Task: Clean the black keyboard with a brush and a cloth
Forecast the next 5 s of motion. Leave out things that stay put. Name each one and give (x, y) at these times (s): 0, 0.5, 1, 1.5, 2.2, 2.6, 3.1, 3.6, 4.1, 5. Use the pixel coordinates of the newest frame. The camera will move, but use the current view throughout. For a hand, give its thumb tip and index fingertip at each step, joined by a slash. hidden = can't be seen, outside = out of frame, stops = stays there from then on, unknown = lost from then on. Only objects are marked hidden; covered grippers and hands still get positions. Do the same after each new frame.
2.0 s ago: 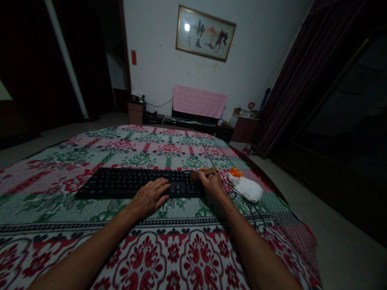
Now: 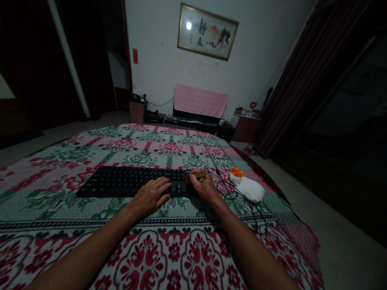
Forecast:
wooden-handled brush with orange bristles: (195, 176) (200, 173) (193, 163) (193, 163) (192, 163) (189, 167) (189, 167) (188, 178) (187, 162) (185, 175)
left hand: (167, 196)/(171, 185) (167, 196)/(171, 185) (167, 195)/(172, 184) (167, 196)/(171, 185) (168, 196)/(172, 185) (168, 195)/(172, 185) (167, 196)/(164, 181) stops
right hand: (192, 175)/(189, 176) (196, 170)/(194, 176) (191, 161)/(189, 164) unknown

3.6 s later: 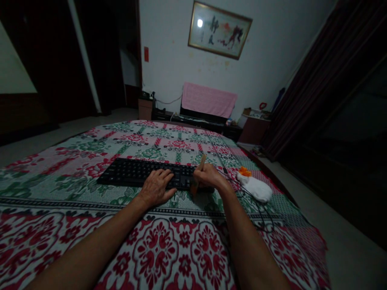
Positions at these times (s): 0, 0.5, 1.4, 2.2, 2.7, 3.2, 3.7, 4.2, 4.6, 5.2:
wooden-handled brush with orange bristles: (198, 173) (196, 159) (195, 171) (191, 163) (190, 167) (190, 171) (190, 167) (189, 160) (188, 166) (189, 162)
left hand: (175, 189)/(175, 175) (175, 189)/(174, 175) (175, 189)/(175, 176) (174, 189)/(174, 175) (174, 189)/(174, 175) (174, 189)/(175, 173) (178, 183)/(177, 178) (163, 174)/(162, 173) stops
right hand: (196, 172)/(196, 179) (193, 157)/(192, 157) (192, 167)/(193, 178) (189, 163)/(186, 161) (189, 169)/(185, 170) (189, 173)/(186, 178) (188, 166)/(186, 169) (187, 159)/(186, 159) (187, 167)/(186, 172) (187, 163)/(186, 168)

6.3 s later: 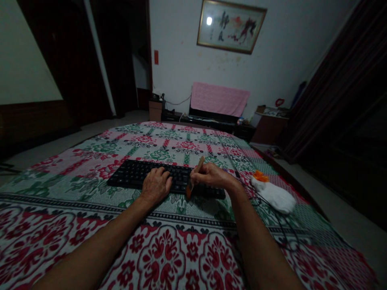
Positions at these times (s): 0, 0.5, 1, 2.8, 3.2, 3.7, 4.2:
wooden-handled brush with orange bristles: (195, 176) (187, 167) (174, 156) hidden (176, 163) (178, 166) (175, 171)
left hand: (170, 177)/(170, 176) (182, 179)/(183, 171) (178, 163)/(178, 162) unknown
right hand: (193, 175)/(193, 181) (185, 167)/(184, 169) (200, 162)/(197, 160) (201, 190)/(203, 168) (199, 201)/(198, 167) stops

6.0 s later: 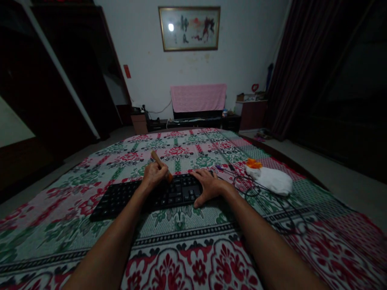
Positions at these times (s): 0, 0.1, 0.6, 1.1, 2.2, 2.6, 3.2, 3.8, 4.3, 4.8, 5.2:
wooden-handled brush with orange bristles: (162, 166) (162, 167) (167, 169) (169, 171) (166, 181) (161, 167) (166, 167) (172, 169) stops
left hand: (166, 167)/(166, 171) (167, 168)/(167, 172) (170, 172)/(170, 177) (172, 174)/(172, 179) (172, 185)/(171, 187) (165, 169)/(165, 170) (172, 168)/(172, 169) (175, 172)/(176, 175) (175, 174)/(174, 179) stops
right hand: (197, 209)/(190, 174) (196, 208)/(190, 174) (196, 208)/(190, 173) (197, 208)/(190, 173) (195, 209)/(190, 173) (185, 209)/(182, 174) (193, 207)/(187, 173) (191, 208)/(186, 174) unknown

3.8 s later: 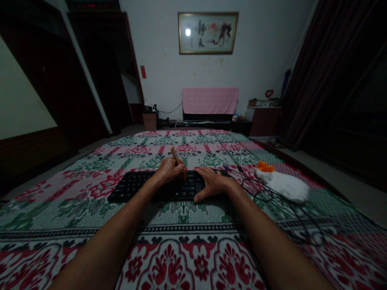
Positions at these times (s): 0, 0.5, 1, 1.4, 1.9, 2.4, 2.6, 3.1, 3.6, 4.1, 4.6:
wooden-handled brush with orange bristles: (179, 163) (178, 165) (180, 166) (180, 165) (178, 170) (178, 175) (176, 171) (172, 160) (172, 160) (172, 161) (172, 163)
left hand: (183, 165)/(182, 169) (183, 168)/(181, 173) (183, 169)/(182, 173) (184, 169)/(182, 174) (182, 173)/(181, 177) (181, 180)/(181, 183) (181, 178)/(181, 181) (176, 161)/(176, 163) (176, 162)/(176, 165) (176, 163)/(176, 167) (176, 165)/(176, 169)

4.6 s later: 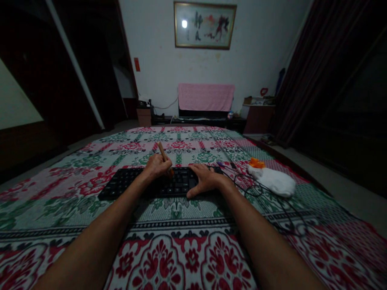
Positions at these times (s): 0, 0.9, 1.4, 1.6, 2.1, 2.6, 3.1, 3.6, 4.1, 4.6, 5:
wooden-handled brush with orange bristles: (166, 160) (166, 164) (166, 167) (166, 163) (166, 167) (161, 156) (163, 160) (162, 158) (154, 166) (157, 169) (158, 168)
left hand: (170, 162)/(170, 166) (170, 167)/(169, 171) (171, 171)/(169, 174) (171, 168)/(170, 172) (171, 173)/(169, 176) (166, 158)/(166, 161) (167, 161)/(166, 166) (166, 161)/(166, 162) (161, 167)/(162, 168) (162, 171)/(162, 175) (162, 171)/(163, 175)

